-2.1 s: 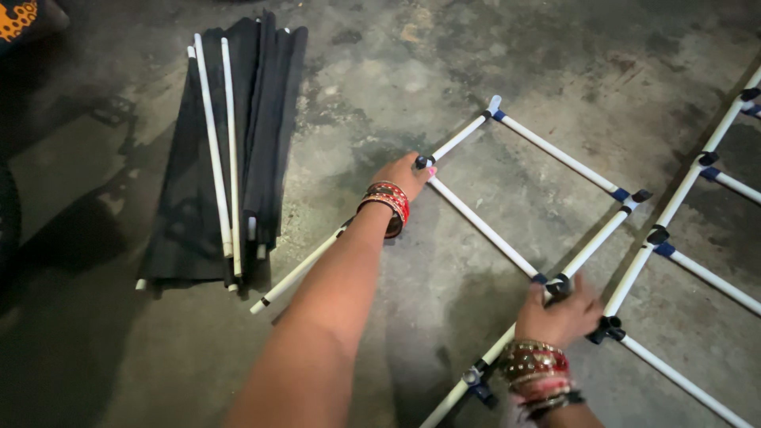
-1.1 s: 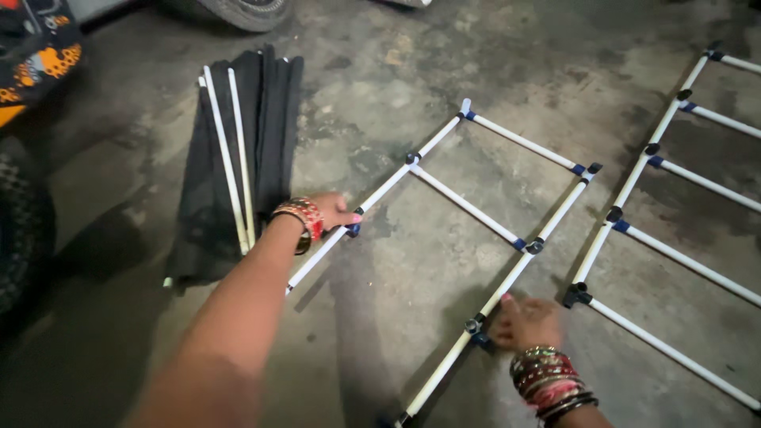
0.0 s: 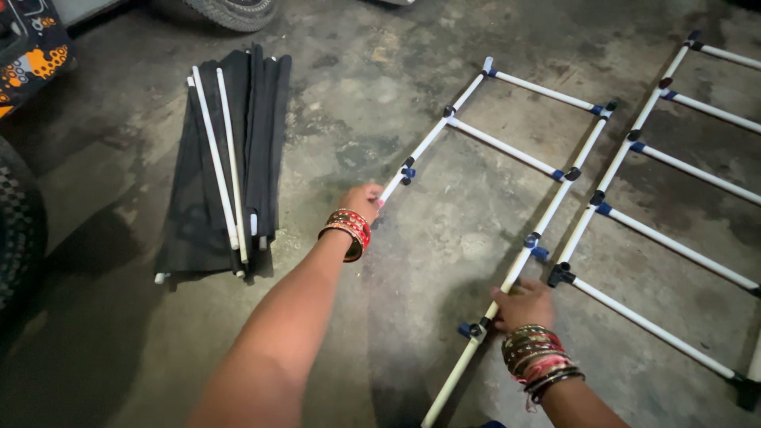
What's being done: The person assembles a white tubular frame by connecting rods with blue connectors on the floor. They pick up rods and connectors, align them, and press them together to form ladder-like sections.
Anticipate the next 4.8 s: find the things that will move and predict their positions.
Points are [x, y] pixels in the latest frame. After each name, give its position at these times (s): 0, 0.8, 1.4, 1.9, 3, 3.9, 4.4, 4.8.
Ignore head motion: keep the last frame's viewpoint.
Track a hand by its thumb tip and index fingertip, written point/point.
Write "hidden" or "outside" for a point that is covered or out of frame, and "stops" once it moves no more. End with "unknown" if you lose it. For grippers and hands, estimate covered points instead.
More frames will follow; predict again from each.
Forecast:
partly built white ladder frame: [504, 147] [528, 138] [528, 138] [528, 138] [505, 131] [494, 129] [494, 128] [506, 133]
short white rod: hidden outside outside [684, 259] [469, 183] [523, 187] [508, 155] [475, 148]
left hand: [381, 202]/[383, 190] [518, 231]/[525, 210] [624, 303]/[631, 278] [626, 324]/[620, 302] [494, 224]/[485, 215] [511, 233]/[503, 222] [499, 197]/[489, 202] [492, 188]/[493, 177]
right hand: [495, 288]/[519, 282] [649, 364]/[676, 356] outside [653, 344]/[661, 343] [538, 240]/[539, 231] [522, 223]/[520, 222] [526, 219]/[525, 221] [534, 223]/[529, 222]

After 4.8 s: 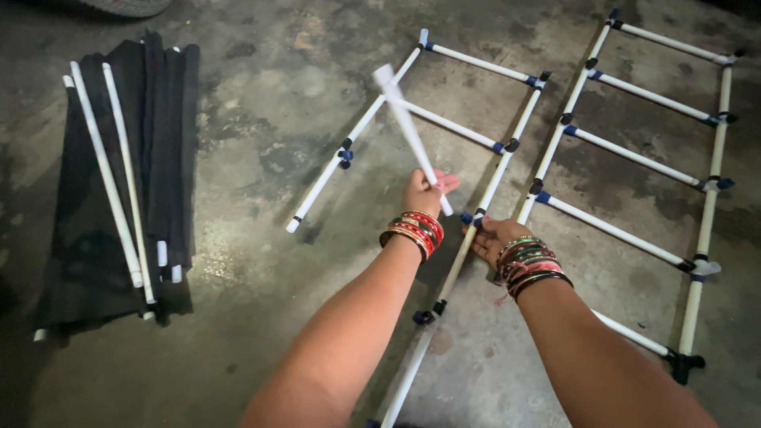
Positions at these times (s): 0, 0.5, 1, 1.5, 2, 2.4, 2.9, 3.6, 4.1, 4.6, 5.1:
short white rod: [416, 143] [401, 167] [404, 173] [414, 182] [413, 187] [413, 187] [404, 192] [401, 192] [403, 195] stops
left hand: [439, 185]/[439, 173] [443, 192]/[435, 188] [451, 195]/[441, 196] [404, 171]/[396, 180] [354, 162]/[347, 147] [348, 157]/[340, 164] [336, 146]/[329, 158] [335, 144]/[325, 154] [337, 152]/[326, 165] [341, 162]/[334, 176] [343, 156]/[341, 169]

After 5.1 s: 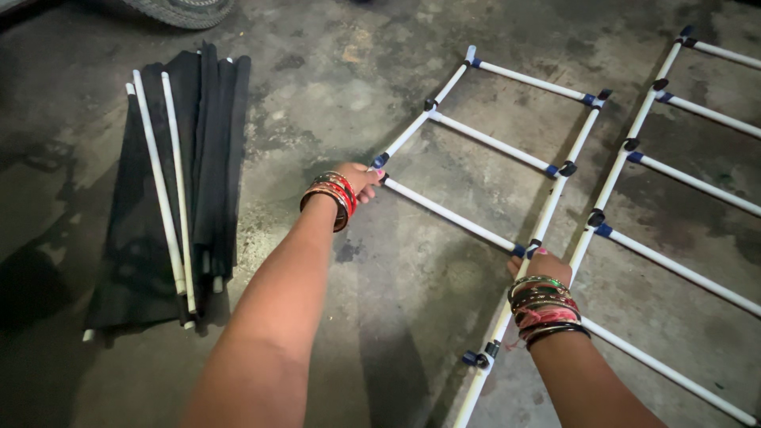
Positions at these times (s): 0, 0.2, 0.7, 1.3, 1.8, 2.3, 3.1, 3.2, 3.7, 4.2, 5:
left hand: [382, 173]/[379, 185] [385, 174]/[379, 185] [388, 172]/[376, 180] [388, 181]/[380, 196] [412, 161]/[392, 155] [378, 159]/[376, 187] [381, 167]/[369, 173] [380, 165]/[370, 175] [385, 174]/[373, 181] [385, 185]/[378, 195] [387, 190]/[370, 199]
right hand: [533, 251]/[518, 249] [531, 259]/[526, 261] [525, 261]/[528, 264] [542, 254]/[532, 253] stops

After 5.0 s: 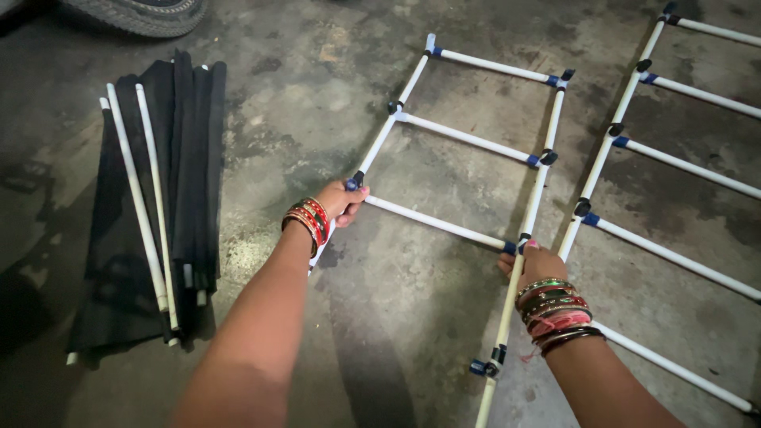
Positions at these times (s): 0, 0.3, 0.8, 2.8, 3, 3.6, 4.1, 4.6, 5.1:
partly built white ladder frame: [465, 137] [464, 141] [462, 143] [455, 149] stops
short white rod: [434, 222] [434, 225] [432, 222] [425, 196] stops
left hand: [369, 191]/[353, 201] [369, 194]/[352, 204] [350, 207]/[339, 206] outside outside outside unknown

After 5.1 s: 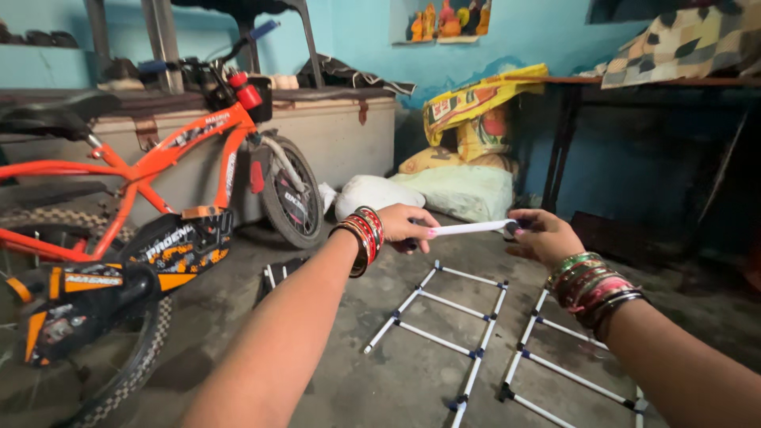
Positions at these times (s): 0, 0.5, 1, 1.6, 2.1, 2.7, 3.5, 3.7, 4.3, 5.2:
partly built white ladder frame: [453, 304] [453, 304] [453, 304] [436, 294] [436, 297] [443, 299] [441, 296] [441, 293] [443, 297] [455, 296]
white rod with connectors on both ends: [466, 228] [359, 283] [329, 359] [326, 379] [327, 374] [338, 359] [341, 357] [340, 355] [342, 357] [356, 360]
left hand: [432, 232]/[436, 232] [335, 293]/[340, 290] [310, 371]/[312, 370] [309, 395]/[311, 398] [310, 390]/[311, 388] [324, 376]/[323, 374] [330, 372]/[328, 368] [331, 370]/[328, 368] [330, 372]/[331, 368] [346, 376]/[344, 372]
right hand: [516, 232]/[511, 216] [440, 275]/[440, 265] [406, 342]/[406, 335] [370, 350]/[361, 338] [363, 349]/[360, 342] [367, 343]/[362, 336] [374, 336]/[371, 334] [370, 335]/[369, 333] [446, 381]/[462, 363] [463, 403]/[477, 398]

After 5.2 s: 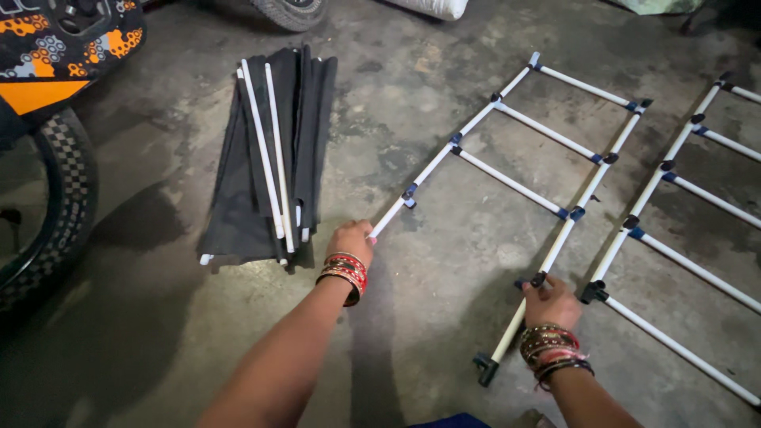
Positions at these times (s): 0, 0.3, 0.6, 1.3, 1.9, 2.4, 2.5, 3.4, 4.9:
short white rod: hidden hidden hidden outside outside outside outside [534, 217] [470, 211]
short white rod: hidden hidden hidden outside outside outside outside [520, 218] [419, 273]
left hand: [371, 240]/[369, 234] [383, 241]/[380, 238] [384, 243]/[380, 236] [448, 244]/[441, 226] [759, 368]/[754, 338] [742, 374]/[742, 352] [734, 366]/[733, 346] [553, 237]/[547, 233] [486, 220]/[478, 221]
right hand: [525, 285]/[546, 280] [543, 280]/[546, 286] [542, 283]/[547, 295] [581, 295]/[602, 313] outside outside outside [574, 290]/[563, 293] [546, 272]/[554, 263]

